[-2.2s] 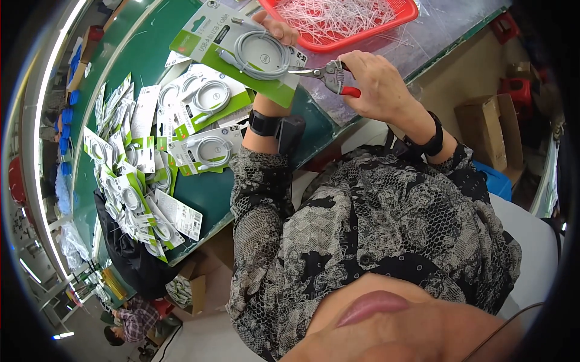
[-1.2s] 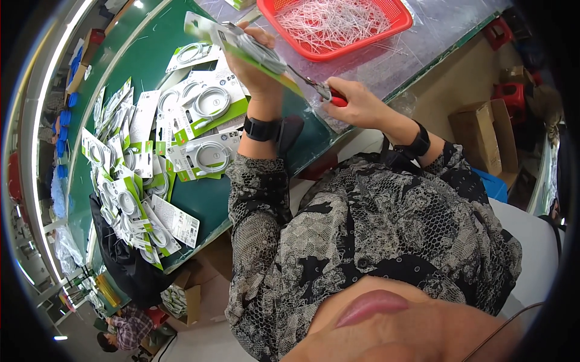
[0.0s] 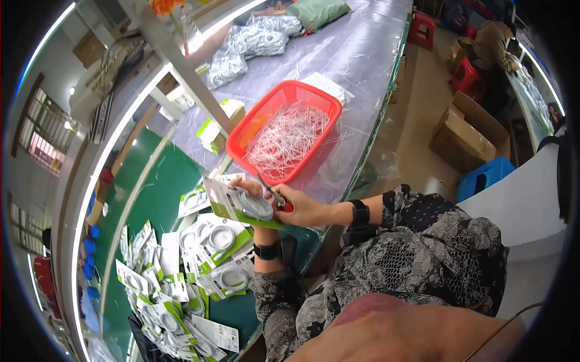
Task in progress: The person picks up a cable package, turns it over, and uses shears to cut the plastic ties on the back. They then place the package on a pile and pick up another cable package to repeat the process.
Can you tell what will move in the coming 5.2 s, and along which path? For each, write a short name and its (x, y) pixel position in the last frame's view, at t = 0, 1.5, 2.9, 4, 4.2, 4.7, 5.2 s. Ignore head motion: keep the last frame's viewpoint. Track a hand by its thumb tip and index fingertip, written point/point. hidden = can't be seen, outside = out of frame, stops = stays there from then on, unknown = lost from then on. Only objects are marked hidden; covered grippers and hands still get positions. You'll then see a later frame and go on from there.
red-handled metal shears: (277, 197) (351, 244) (335, 248) (351, 225) (363, 203) (350, 180) (306, 161)
green and white cable package: (194, 201) (194, 201) (194, 201) (194, 201) (243, 208) (226, 193) (257, 173)
left hand: (239, 192)/(239, 177) (293, 351)/(278, 358) (275, 200)/(270, 192) (226, 243)/(227, 245) (238, 212)/(231, 221) (218, 184)/(211, 178) (253, 177)/(240, 175)
right hand: (272, 214)/(270, 197) (368, 243)/(344, 250) (348, 257)/(336, 244) (364, 233)/(346, 234) (374, 211)/(356, 212) (360, 192)/(342, 173) (318, 172)/(309, 145)

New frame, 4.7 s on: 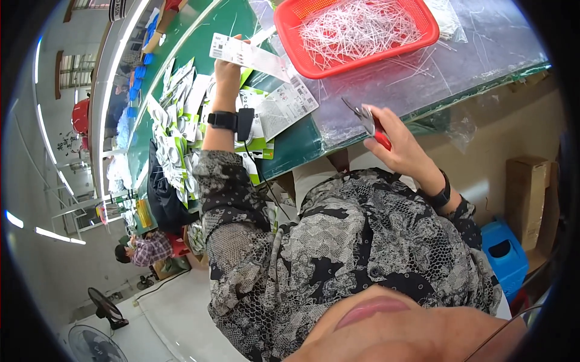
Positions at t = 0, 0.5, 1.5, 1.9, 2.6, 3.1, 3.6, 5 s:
red-handled metal shears: (368, 121) (320, 72) (323, 69) (311, 35) (338, 35) (322, 89) (331, 85) (347, 88)
green and white cable package: (251, 57) (252, 67) (205, 107) (230, 103) (193, 138) (228, 116) (253, 103) (280, 85)
left hand: (240, 49)/(238, 39) (264, 58)/(251, 52) (253, 89)/(239, 80) (275, 90)/(261, 78) (223, 95)/(235, 65) (253, 81)/(263, 51) (273, 68)/(286, 44) (302, 60)/(314, 39)
right hand: (368, 143)/(365, 108) (327, 91)/(334, 55) (305, 90)/(309, 67) (292, 56)/(296, 36) (337, 51)/(339, 27) (334, 103)/(330, 79) (343, 100)/(342, 76) (359, 102)/(356, 81)

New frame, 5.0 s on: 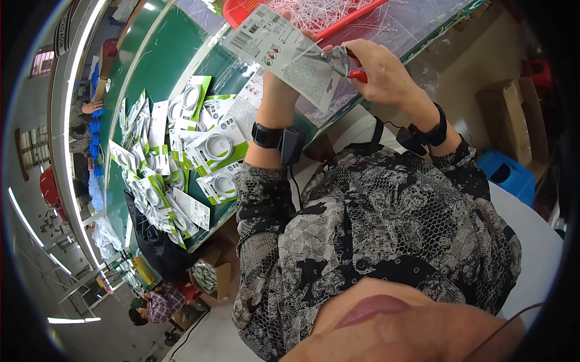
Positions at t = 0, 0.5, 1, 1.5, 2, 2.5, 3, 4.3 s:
red-handled metal shears: (337, 60) (328, 72) (334, 64) (323, 62) (341, 69) (338, 73) (319, 88) (325, 50)
green and white cable package: (285, 56) (288, 57) (248, 90) hidden hidden hidden hidden hidden
green and white cable package: (216, 149) (216, 149) (216, 149) (216, 149) (229, 152) (188, 142) (198, 140) (271, 58)
left hand: (283, 39)/(287, 16) (284, 36)/(284, 15) (230, 97)/(214, 80) (254, 254)/(242, 247) (221, 156)/(210, 146) (185, 164)/(181, 151) (185, 148)/(171, 146) (258, 76)/(241, 55)
right hand: (353, 71)/(345, 49) (345, 81)/(337, 58) (332, 83)/(328, 66) (324, 82)/(311, 64) (341, 87)/(329, 67) (339, 90)/(327, 67) (325, 105)/(312, 77) (343, 61)/(335, 38)

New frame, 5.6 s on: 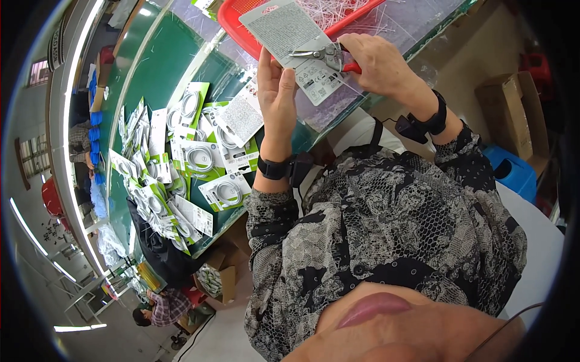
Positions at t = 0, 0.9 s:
red-handled metal shears: (332, 57) (313, 74)
green and white cable package: (294, 49) (306, 56)
left hand: (289, 70)/(266, 45) (291, 66)/(285, 43)
right hand: (351, 65)/(341, 42) (321, 66)/(315, 53)

